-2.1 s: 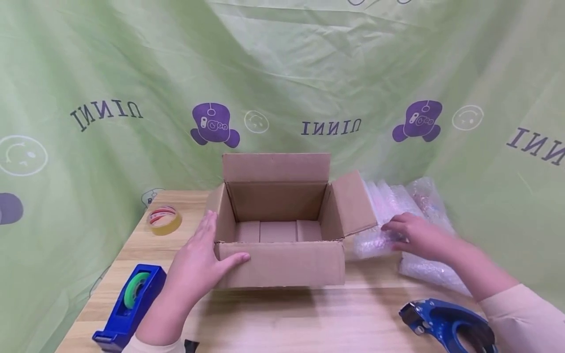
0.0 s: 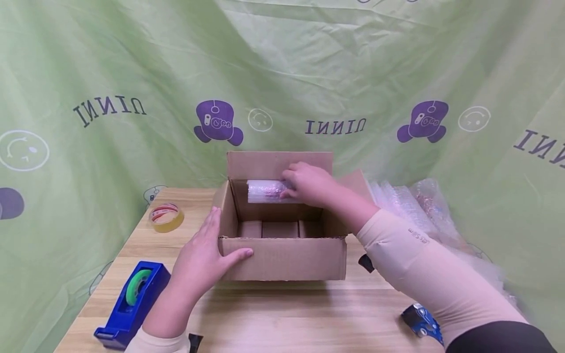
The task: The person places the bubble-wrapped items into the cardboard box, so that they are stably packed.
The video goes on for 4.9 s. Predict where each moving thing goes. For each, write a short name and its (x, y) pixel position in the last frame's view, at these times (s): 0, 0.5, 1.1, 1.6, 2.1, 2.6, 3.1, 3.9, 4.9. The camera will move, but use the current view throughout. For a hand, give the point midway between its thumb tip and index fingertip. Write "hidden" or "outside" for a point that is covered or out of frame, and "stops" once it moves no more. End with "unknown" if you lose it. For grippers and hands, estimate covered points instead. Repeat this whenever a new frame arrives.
bubble-wrapped item with pink-purple contents: (281, 192) (295, 233) stops
bubble-wrapped item with pale yellow contents: (448, 275) (448, 275) (448, 275) (448, 275) (448, 275) (453, 276) (451, 274) (438, 200) (345, 155)
right hand: (282, 191) (282, 195) (320, 169) (384, 170) (418, 224) (443, 271) (444, 271) (437, 202) (351, 155)

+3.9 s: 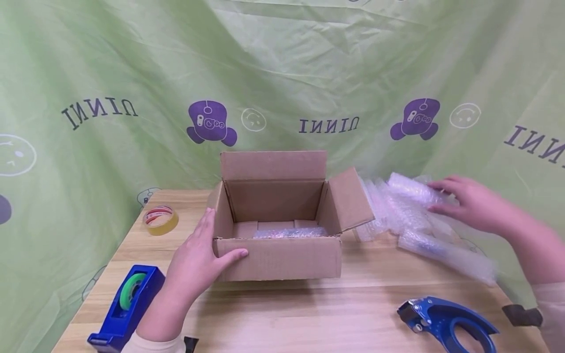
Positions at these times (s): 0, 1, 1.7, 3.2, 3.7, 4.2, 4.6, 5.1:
bubble-wrapped item with pale yellow contents: (430, 196) (337, 154) (283, 172) (279, 219) stops
right hand: (430, 199) (344, 154) (285, 171) (305, 175) (363, 161) (411, 192) (427, 234) (433, 249)

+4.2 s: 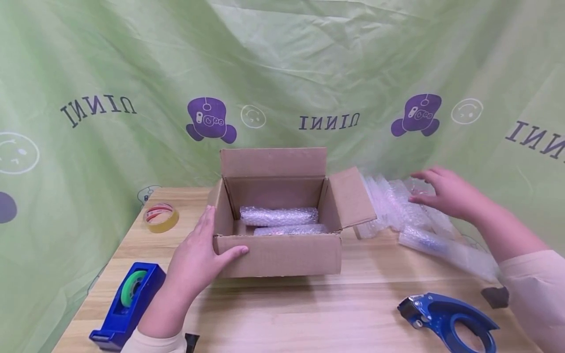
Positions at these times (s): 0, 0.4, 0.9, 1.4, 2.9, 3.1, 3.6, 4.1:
bubble-wrapped item with blue contents: (447, 252) (447, 252) (442, 249) (440, 249) (380, 159) (349, 156) (290, 177) (267, 217)
right hand: (412, 189) (428, 230) (433, 246) (434, 246) (386, 158) (357, 156) (295, 176) (267, 216)

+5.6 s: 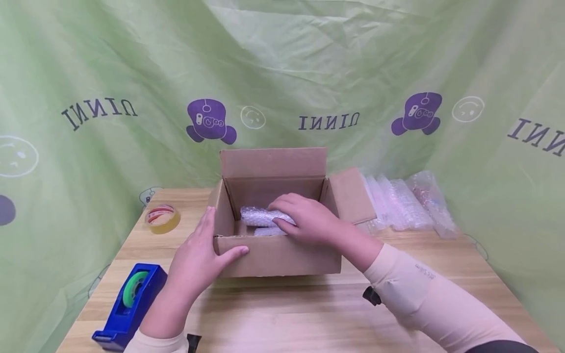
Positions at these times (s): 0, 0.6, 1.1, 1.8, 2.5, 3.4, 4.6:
wide bubble-wrapped item with blue spots: (374, 208) (374, 208) (374, 208) (372, 207) (371, 184) (335, 132) (276, 201)
right hand: (272, 216) (362, 130) (365, 176) (368, 197) (379, 178) (355, 128) (292, 191)

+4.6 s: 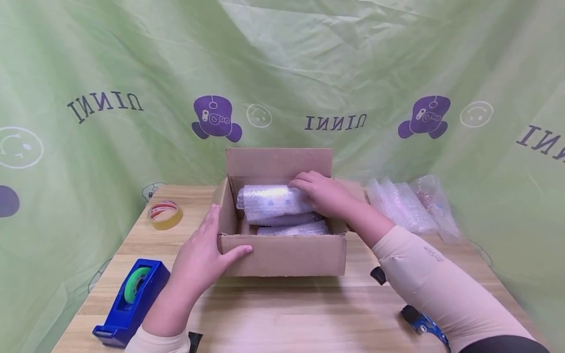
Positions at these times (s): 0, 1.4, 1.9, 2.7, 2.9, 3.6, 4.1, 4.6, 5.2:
wide bubble-wrapped item with blue spots: (281, 201) (285, 213) (285, 213) (285, 213) (285, 213) (285, 213) (285, 213) (285, 213) hidden
wide bubble-wrapped item with pink contents: (388, 203) (388, 203) (388, 203) (391, 206) (390, 202) (376, 149) (338, 128) (290, 171) (283, 211)
right hand: (297, 191) (331, 158) (385, 172) (390, 206) (391, 199) (387, 146) (356, 133) (307, 173) (298, 203)

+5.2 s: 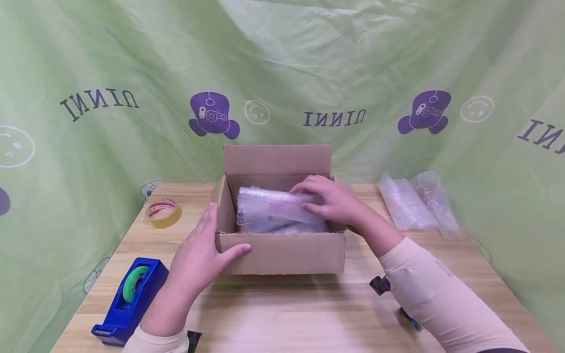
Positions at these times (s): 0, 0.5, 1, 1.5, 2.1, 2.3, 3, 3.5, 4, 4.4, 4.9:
bubble-wrapped item with pale pink contents: (398, 202) (398, 202) (398, 202) (398, 202) (398, 202) (398, 202) (400, 202) (400, 196) (393, 160) (364, 135) (306, 158)
right hand: (296, 201) (296, 212) (297, 216) (296, 196) (393, 148) (401, 165) (403, 200) (403, 195) (399, 162) (370, 142) (325, 163)

